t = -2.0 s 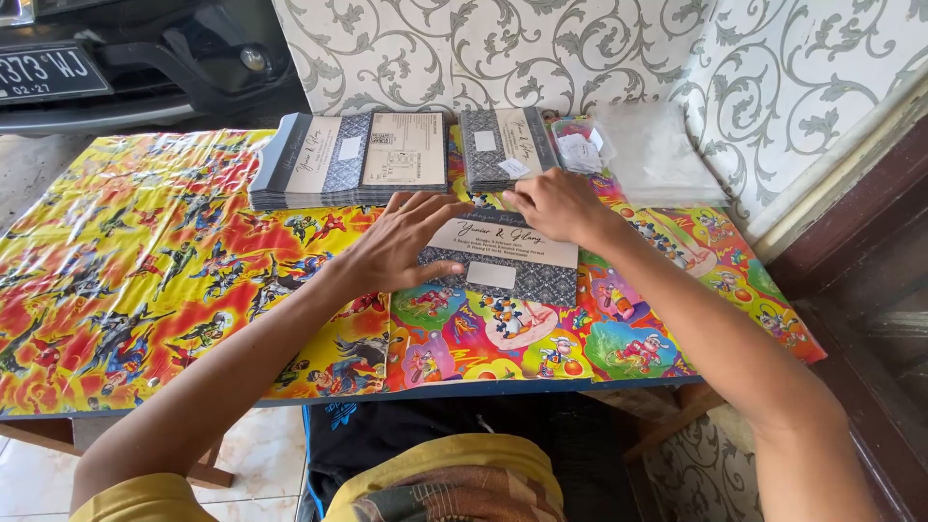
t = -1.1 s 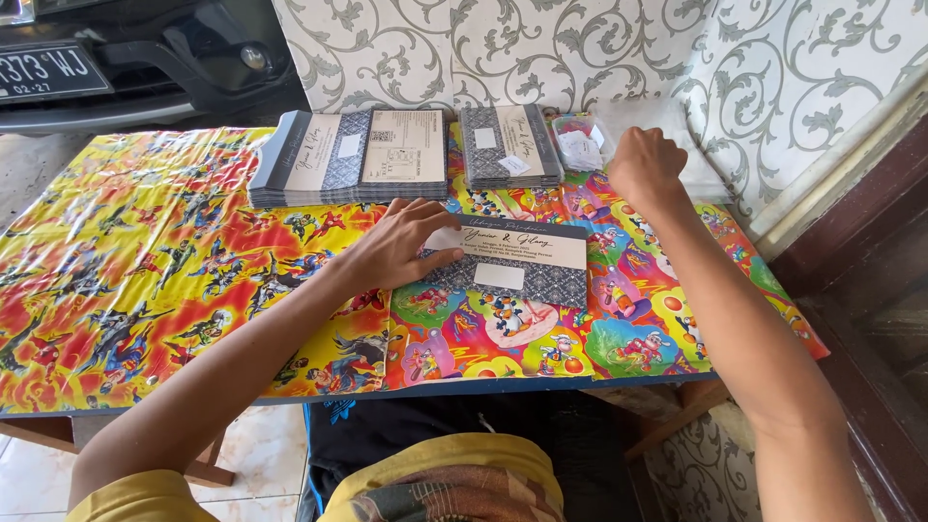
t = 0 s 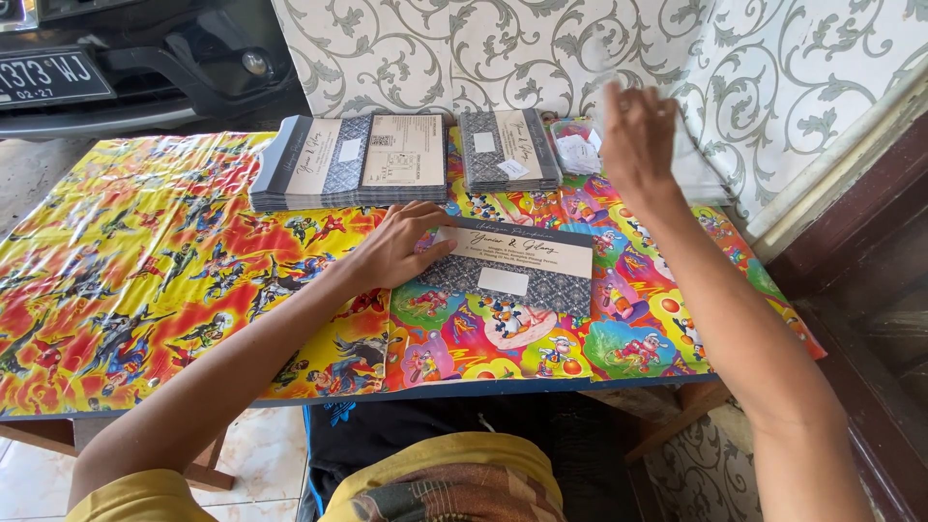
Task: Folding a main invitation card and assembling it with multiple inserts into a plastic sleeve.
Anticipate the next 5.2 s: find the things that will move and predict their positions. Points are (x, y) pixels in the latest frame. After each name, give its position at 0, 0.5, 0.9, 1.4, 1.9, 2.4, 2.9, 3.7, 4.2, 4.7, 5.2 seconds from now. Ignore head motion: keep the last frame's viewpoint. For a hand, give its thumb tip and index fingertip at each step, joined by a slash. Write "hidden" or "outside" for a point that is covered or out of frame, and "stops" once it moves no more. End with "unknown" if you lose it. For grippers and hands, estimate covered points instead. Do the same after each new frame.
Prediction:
folded navy and cream invitation card: (512, 265) (511, 269) (511, 269) (511, 269) (511, 269) (511, 269) (511, 269) (511, 269) (511, 269) (511, 269) (567, 265)
clear plastic sleeve: (638, 116) (447, 179) (465, 159) (446, 161) (438, 188) (462, 167) (438, 175) (421, 199) (421, 196) (419, 197) (407, 182)
left hand: (455, 241)/(459, 227) (408, 212)/(372, 125) (409, 176)/(407, 172) (370, 156)/(379, 147) (385, 164)/(367, 147) (397, 190)/(367, 155) (381, 194)/(351, 164) (381, 200)/(358, 165) (384, 200)/(363, 167) (371, 198)/(346, 164) (351, 185)/(314, 160)
right hand: (625, 113)/(614, 88) (474, 201)/(467, 204) (546, 126)/(535, 129) (503, 172)/(519, 128) (499, 193)/(506, 160) (530, 162)/(549, 140) (503, 164)/(509, 148) (433, 242)/(438, 222) (437, 236)/(438, 226) (433, 234)/(453, 224) (485, 236)/(478, 227)

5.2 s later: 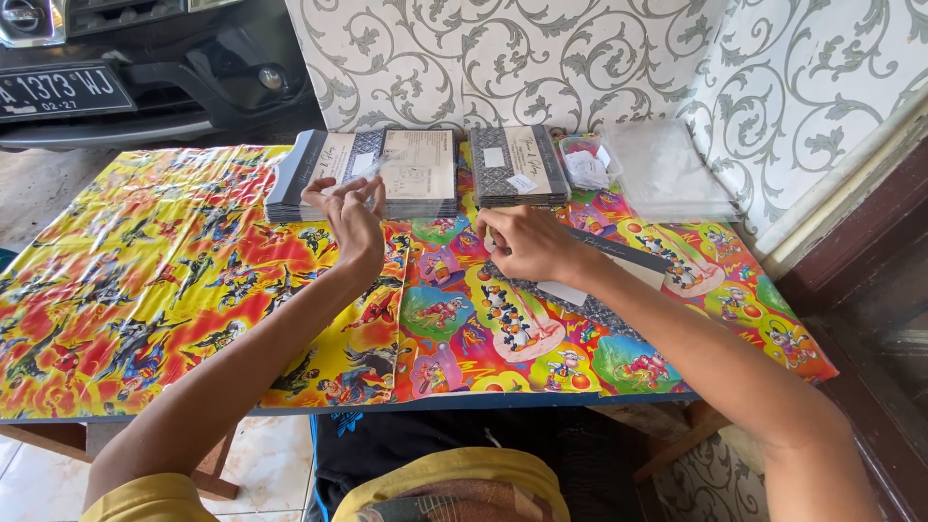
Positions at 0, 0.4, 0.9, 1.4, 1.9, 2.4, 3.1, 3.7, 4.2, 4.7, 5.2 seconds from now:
folded navy and cream invitation card: (577, 278) (579, 271) (606, 273) stops
clear plastic sleeve: (420, 196) (428, 202) (426, 194) (431, 210) (427, 212) (436, 217) (439, 225) (440, 228) (437, 215) stops
left hand: (367, 198)/(331, 174) (389, 202)/(362, 185) (366, 184)/(342, 180) (382, 192)/(382, 197) (420, 217)/(429, 212) (429, 225)/(430, 205) (419, 221)/(428, 211) (416, 222)/(419, 216) (423, 218)/(422, 218) (425, 221)/(424, 221) (422, 212)/(418, 213)
right hand: (496, 249)/(489, 240) (457, 244)/(467, 220) (488, 236)/(511, 231) (457, 247)/(455, 220) (458, 242)/(449, 227) (454, 247)/(447, 236) (457, 254)/(452, 245) (451, 258)/(453, 246) (460, 251)/(459, 243) (472, 251)/(459, 251) (482, 255)/(466, 252)

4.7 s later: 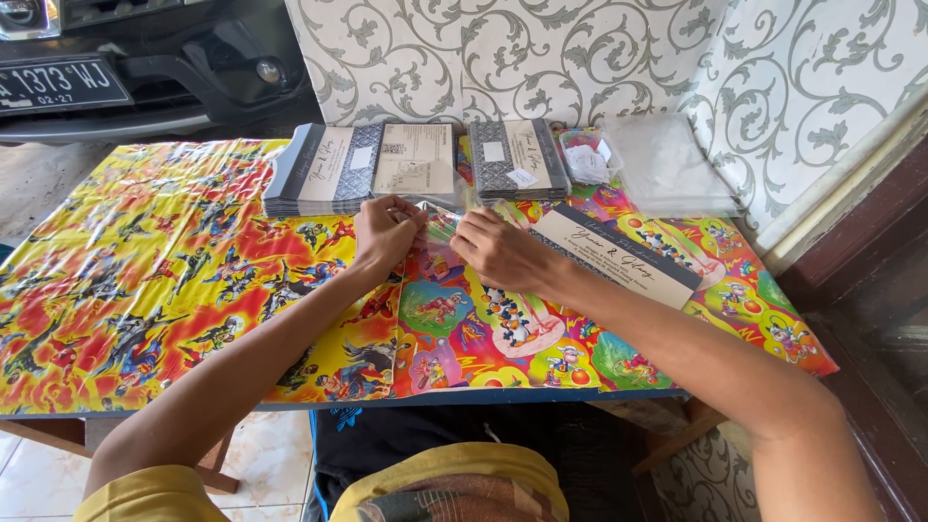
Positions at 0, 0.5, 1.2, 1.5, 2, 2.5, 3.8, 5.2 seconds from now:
clear plastic sleeve: (439, 215) (440, 214) (443, 216) (449, 224) (451, 236) (457, 239) (463, 243) (457, 235)
left hand: (423, 217)/(423, 217) (420, 208)/(416, 208) (417, 210)/(386, 177) (437, 211)/(453, 203) (442, 241)/(463, 219) (444, 252)/(466, 219) (469, 277)/(451, 255) (459, 259)/(459, 252)
right hand: (471, 247)/(458, 247) (481, 251)/(465, 248) (497, 217)/(478, 211) (492, 219)/(480, 223) (486, 233)/(480, 233) (505, 225)/(493, 229) (491, 245)/(481, 233) (477, 243)/(475, 235)

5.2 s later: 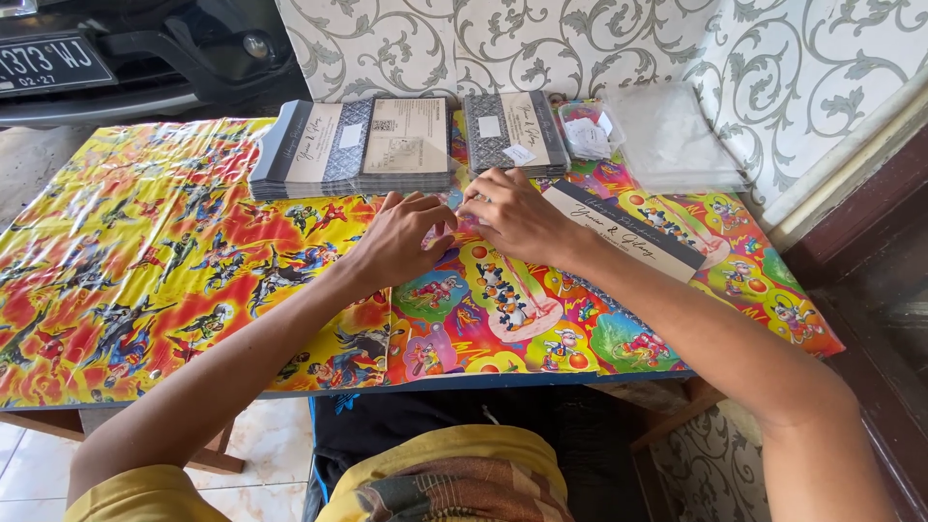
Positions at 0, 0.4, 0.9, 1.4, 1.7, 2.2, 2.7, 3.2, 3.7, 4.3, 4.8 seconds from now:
clear plastic sleeve: (450, 215) (449, 212) (448, 209) (429, 195) (436, 206) (441, 218) (449, 219) (444, 209) (446, 203) (463, 187) (446, 176)
left hand: (452, 240)/(452, 232) (438, 213)/(445, 233) (441, 231)/(441, 217) (434, 221)/(438, 217) (433, 198)/(452, 187) (446, 231)/(462, 189) (451, 232)/(467, 201) (450, 225)/(464, 185) (424, 184)/(416, 189) (416, 172)/(460, 231) (428, 192)/(421, 146)
right hand: (470, 222)/(469, 214) (470, 223)/(470, 220) (481, 224)/(481, 232) (488, 224)/(491, 225) (475, 227)/(472, 228) (486, 204)/(468, 195) (491, 208)/(488, 209) (505, 227)/(504, 222) (491, 206)/(494, 203) (511, 156)/(504, 151) (478, 189)/(471, 180)

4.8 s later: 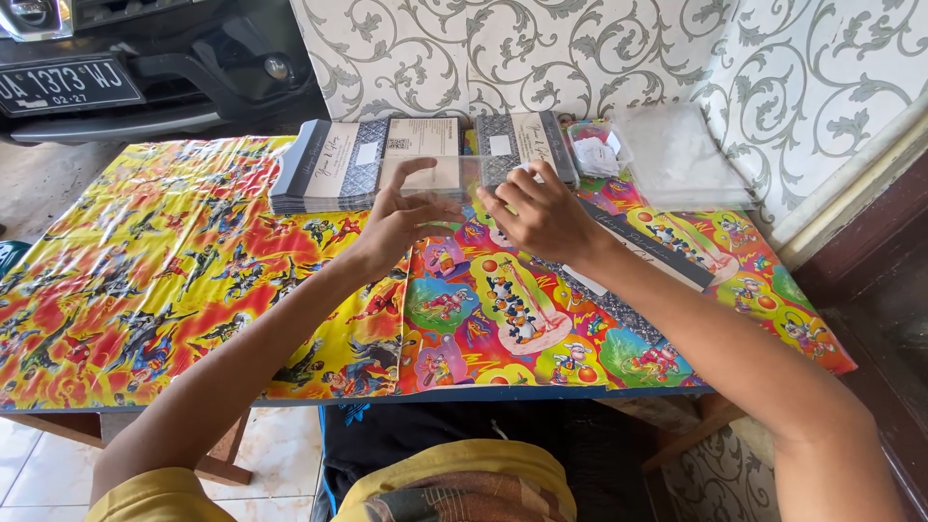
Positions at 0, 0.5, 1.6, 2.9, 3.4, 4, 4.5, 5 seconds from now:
left hand: (444, 206)/(437, 163) (433, 201)/(400, 124) (438, 224)/(415, 129) (437, 224)/(428, 173) (447, 234)/(435, 174) (436, 224)/(432, 141) (437, 236)/(420, 155) (438, 236)/(442, 182)
right hand: (492, 204)/(485, 195) (497, 205)/(485, 187) (493, 208)/(507, 143) (501, 219)/(503, 169) (509, 206)/(516, 163) (513, 202)/(504, 159) (509, 201)/(500, 182) (507, 211)/(507, 192)

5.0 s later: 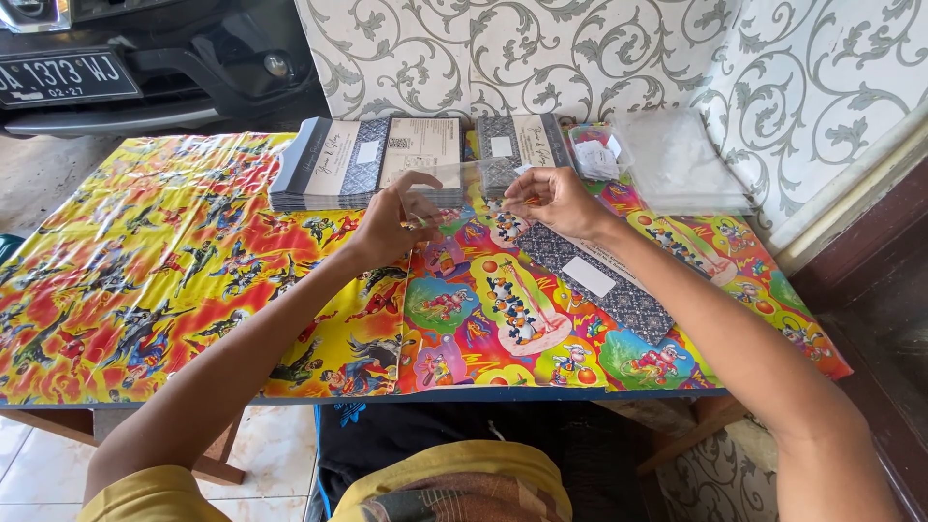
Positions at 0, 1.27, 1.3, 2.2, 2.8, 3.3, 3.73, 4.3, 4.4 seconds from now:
clear plastic sleeve: (461, 193) (463, 215) (463, 215) (470, 226) (466, 239) (458, 235) (457, 221) (479, 212) (482, 203)
left hand: (438, 237)/(442, 182) (472, 273)/(450, 265) (473, 274)/(445, 269) (478, 287)/(441, 276) (475, 294)/(488, 240) (444, 241)/(482, 225) (388, 154)/(427, 184) (423, 178)/(430, 182) (433, 177)/(436, 182)
right hand: (507, 213)/(507, 194) (538, 213)/(514, 219) (538, 213)/(514, 219) (551, 206)/(522, 224) (536, 221)/(515, 231) (543, 210)/(524, 228) (548, 206)/(521, 228) (577, 197)/(586, 203) (576, 229)/(595, 219)

